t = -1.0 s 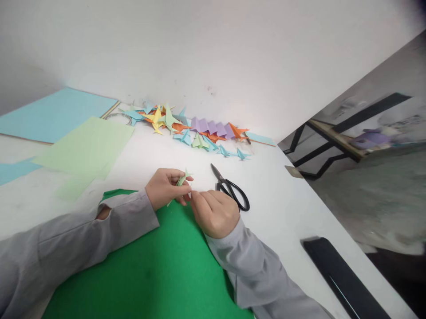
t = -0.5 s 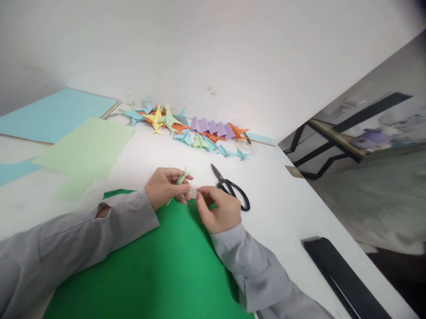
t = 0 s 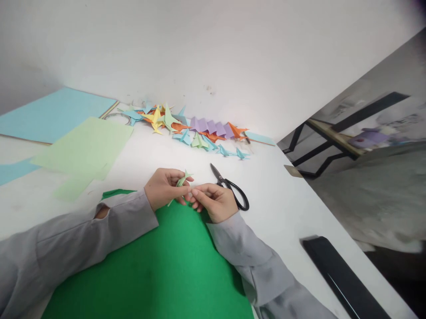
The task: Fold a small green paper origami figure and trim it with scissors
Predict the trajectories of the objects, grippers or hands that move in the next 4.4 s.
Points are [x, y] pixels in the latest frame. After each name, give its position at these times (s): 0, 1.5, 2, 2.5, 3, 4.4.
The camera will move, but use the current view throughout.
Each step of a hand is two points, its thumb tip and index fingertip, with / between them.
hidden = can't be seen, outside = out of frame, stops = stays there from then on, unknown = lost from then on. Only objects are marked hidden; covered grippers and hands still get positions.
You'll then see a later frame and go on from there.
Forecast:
right hand: [190, 190]/[190, 192] [191, 191]/[192, 197] [189, 192]/[191, 198] [190, 193]/[190, 198] [191, 192]/[191, 197] [198, 195]/[192, 183]

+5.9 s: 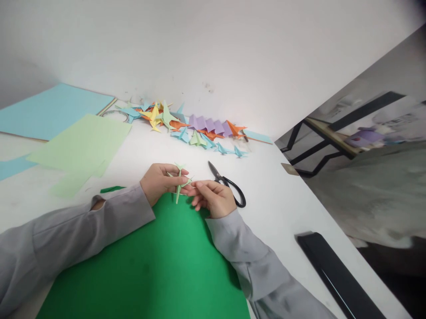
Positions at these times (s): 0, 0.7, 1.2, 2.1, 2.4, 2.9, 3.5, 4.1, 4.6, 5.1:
small light green origami figure: [180, 184] [180, 183] [176, 182] [186, 173] [186, 172] [190, 181] [191, 188] [192, 191] [193, 192] [187, 184]
left hand: [191, 180]/[188, 176] [196, 184]/[191, 180] [191, 176]/[186, 174] [192, 180]/[189, 168] [194, 180]/[188, 167] [191, 175]/[192, 183] [198, 194]/[200, 194] [197, 197]/[201, 189] [197, 206]/[201, 192] [195, 194]/[198, 185]
right hand: [194, 181]/[190, 186] [192, 181]/[191, 190] [186, 186]/[188, 193] [193, 184]/[190, 182] [198, 178]/[197, 178] [202, 179]/[202, 178] [202, 177]/[200, 179] [203, 177]/[200, 182] [203, 174]/[199, 180] [197, 192]/[190, 189]

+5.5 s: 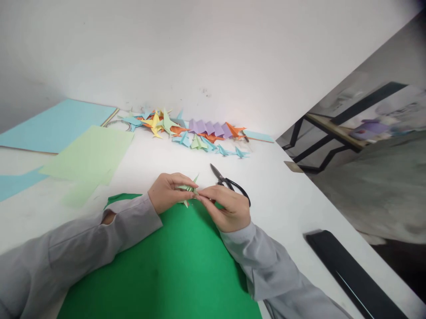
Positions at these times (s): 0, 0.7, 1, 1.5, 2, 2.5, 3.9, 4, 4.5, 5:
left hand: [199, 197]/[200, 189] [199, 199]/[200, 191] [198, 200]/[199, 192] [199, 201]/[202, 194] [198, 192]/[199, 190] [197, 193]/[195, 192] [198, 191]/[186, 160] [197, 192]/[187, 163] [201, 192]/[192, 164] [200, 192]/[192, 166]

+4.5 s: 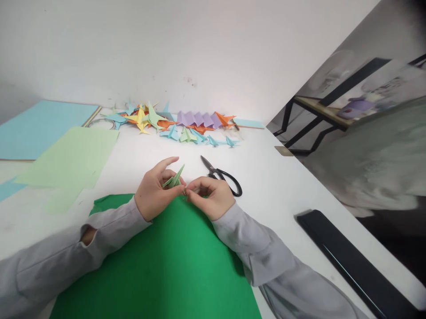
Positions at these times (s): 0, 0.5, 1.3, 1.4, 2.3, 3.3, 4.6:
small light green origami figure: [175, 181] [174, 180] [173, 180] [172, 182] [169, 194] stops
left hand: [189, 187]/[179, 158] [188, 186]/[180, 160] [187, 185]/[180, 163] [186, 185]/[181, 169] [184, 196]/[185, 183] stops

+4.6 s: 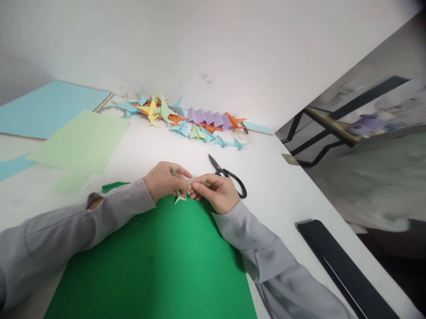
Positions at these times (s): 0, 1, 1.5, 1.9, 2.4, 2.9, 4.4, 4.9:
small light green origami figure: [179, 188] [179, 188] [180, 183] [183, 181] [188, 183] [189, 183] [189, 185] [185, 183]
left hand: [190, 189]/[192, 179] [189, 188]/[190, 178] [191, 188]/[192, 177] [192, 189]/[194, 176] [192, 187]/[196, 172] [192, 184]/[199, 171] [194, 185]/[199, 169] [194, 178]/[192, 164]
right hand: [191, 185]/[192, 187] [189, 188]/[190, 189] [194, 187]/[189, 189] [198, 187]/[190, 189] [200, 184]/[195, 188] [201, 183]/[198, 186] [198, 183]/[193, 186] [198, 176]/[198, 180]

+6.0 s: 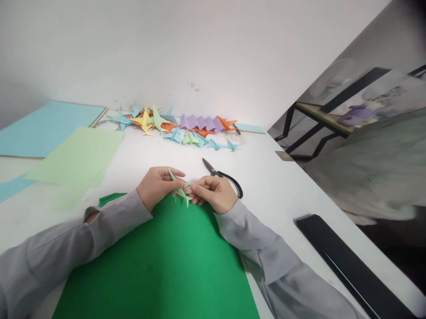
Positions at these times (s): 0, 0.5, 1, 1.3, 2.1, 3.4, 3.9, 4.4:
small light green origami figure: [180, 190] [186, 184] [186, 183] [188, 181] [187, 184] [191, 189] [186, 182] [185, 180]
left hand: [188, 184]/[186, 177] [187, 174]/[187, 178] [186, 176]/[187, 176] [186, 181]/[186, 169] [188, 184]/[184, 182] [190, 190]/[189, 187] [185, 182]/[182, 179] [184, 180]/[181, 178]
right hand: [188, 185]/[192, 191] [199, 174]/[199, 180] [193, 184]/[190, 186] [195, 180]/[192, 183] [189, 184]/[187, 182] [196, 175]/[193, 179] [203, 169]/[205, 175] [198, 173]/[198, 175]

